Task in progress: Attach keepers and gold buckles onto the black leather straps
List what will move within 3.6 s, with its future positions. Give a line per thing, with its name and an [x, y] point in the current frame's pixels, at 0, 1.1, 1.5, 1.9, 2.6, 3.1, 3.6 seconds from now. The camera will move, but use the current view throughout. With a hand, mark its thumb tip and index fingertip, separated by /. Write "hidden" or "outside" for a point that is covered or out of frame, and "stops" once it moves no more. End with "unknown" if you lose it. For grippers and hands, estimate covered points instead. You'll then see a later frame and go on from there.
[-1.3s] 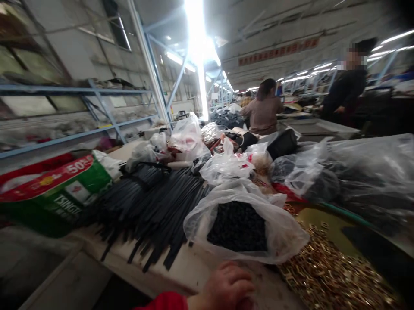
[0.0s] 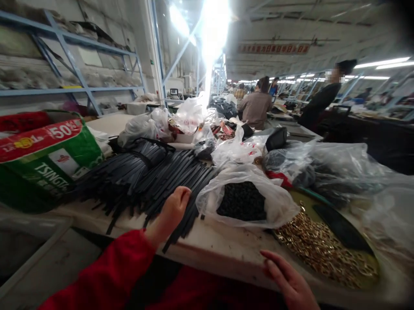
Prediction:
black leather strap: hidden [243, 273] [246, 267] [224, 264] [220, 260] [228, 264] [230, 276]
small black keeper loop: hidden hidden hidden hidden hidden [258, 229] [260, 240]
left hand: [188, 195]/[190, 196] [227, 285]/[227, 289] [239, 276]/[243, 278] [241, 249]/[244, 251] [236, 241]/[239, 238] [244, 248]/[250, 244] [244, 250]/[252, 249]
right hand: [269, 267]/[261, 257] [272, 245]/[263, 248] [266, 244]/[258, 248] [264, 223]/[258, 223] [252, 217]/[252, 217] [260, 231]/[261, 229] [262, 243]/[264, 239]

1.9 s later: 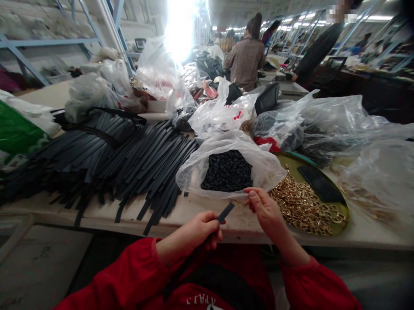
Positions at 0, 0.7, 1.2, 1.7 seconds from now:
black leather strap: [204, 241] [198, 239] [207, 243] [208, 255]
small black keeper loop: hidden hidden [240, 201] [242, 211]
left hand: [222, 223]/[225, 224] [217, 217]/[220, 213] [224, 225]/[231, 218] [224, 227]/[232, 223]
right hand: [247, 194]/[241, 193] [235, 187]/[235, 186] [242, 203]/[244, 201] [244, 214]/[246, 209]

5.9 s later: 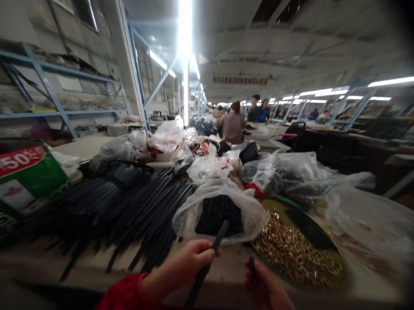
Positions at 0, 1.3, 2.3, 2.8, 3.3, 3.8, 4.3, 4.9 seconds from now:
black leather strap: [207, 265] outside hidden hidden hidden [228, 273] [230, 261] [219, 267]
gold buckle: hidden hidden hidden hidden hidden hidden [259, 255] [225, 270]
left hand: [216, 254]/[217, 261] [221, 296]/[228, 305] unknown

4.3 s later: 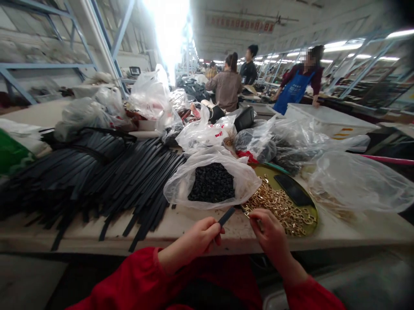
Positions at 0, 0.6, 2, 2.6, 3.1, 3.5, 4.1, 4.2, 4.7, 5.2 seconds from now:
black leather strap: [221, 222] [210, 228] [213, 239] [208, 222] [204, 215] [209, 211] [209, 227] [209, 225] [204, 221] [203, 231]
gold buckle: [248, 214] [216, 230] [211, 237] [206, 221] hidden hidden hidden hidden [202, 221] [203, 230]
small black keeper loop: hidden hidden hidden hidden hidden [221, 209] [219, 226] [220, 223] [215, 227] [213, 237]
left hand: [222, 225]/[224, 234] [212, 231]/[212, 239] [213, 241]/[206, 249] [208, 225]/[205, 227] [203, 217]/[204, 223] [209, 213]/[209, 219] [207, 230]/[208, 237] [208, 227]/[208, 235] [209, 226]/[210, 229] [211, 236]/[209, 240]
right hand: [252, 217]/[249, 215] [218, 230]/[220, 227] [213, 239]/[216, 241] [209, 222]/[209, 228] [225, 190]/[224, 194] [221, 204]/[220, 206] [219, 229]/[217, 219] [220, 226]/[219, 217] [213, 229]/[213, 231] [211, 237]/[212, 241]

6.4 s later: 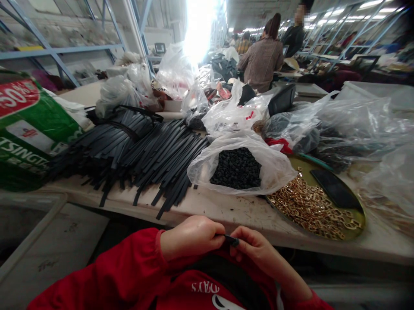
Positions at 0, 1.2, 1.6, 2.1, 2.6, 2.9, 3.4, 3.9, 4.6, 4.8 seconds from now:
black leather strap: [226, 239] [233, 226] [231, 227] [224, 233] [230, 236] [231, 234] [231, 238] [234, 237] [225, 212] [230, 208]
gold buckle: hidden [227, 226] [226, 224] [234, 235] [240, 233] [244, 231] [245, 236] [248, 238] hidden hidden
left hand: [224, 239]/[218, 246] [229, 229]/[229, 221] [225, 226]/[220, 230] [230, 236]/[226, 232] [232, 242]/[239, 239] [234, 238]/[240, 237] [236, 243]/[237, 241] [237, 240]/[231, 249] [227, 216]/[225, 211] [220, 204]/[218, 204]
right hand: [232, 241]/[234, 245] [232, 228]/[229, 226] [246, 228]/[234, 228] [235, 239]/[240, 241] [234, 230]/[237, 235] [235, 229]/[235, 234] [236, 233]/[236, 238] [239, 235]/[233, 235] [252, 211]/[250, 215] [254, 205]/[255, 206]

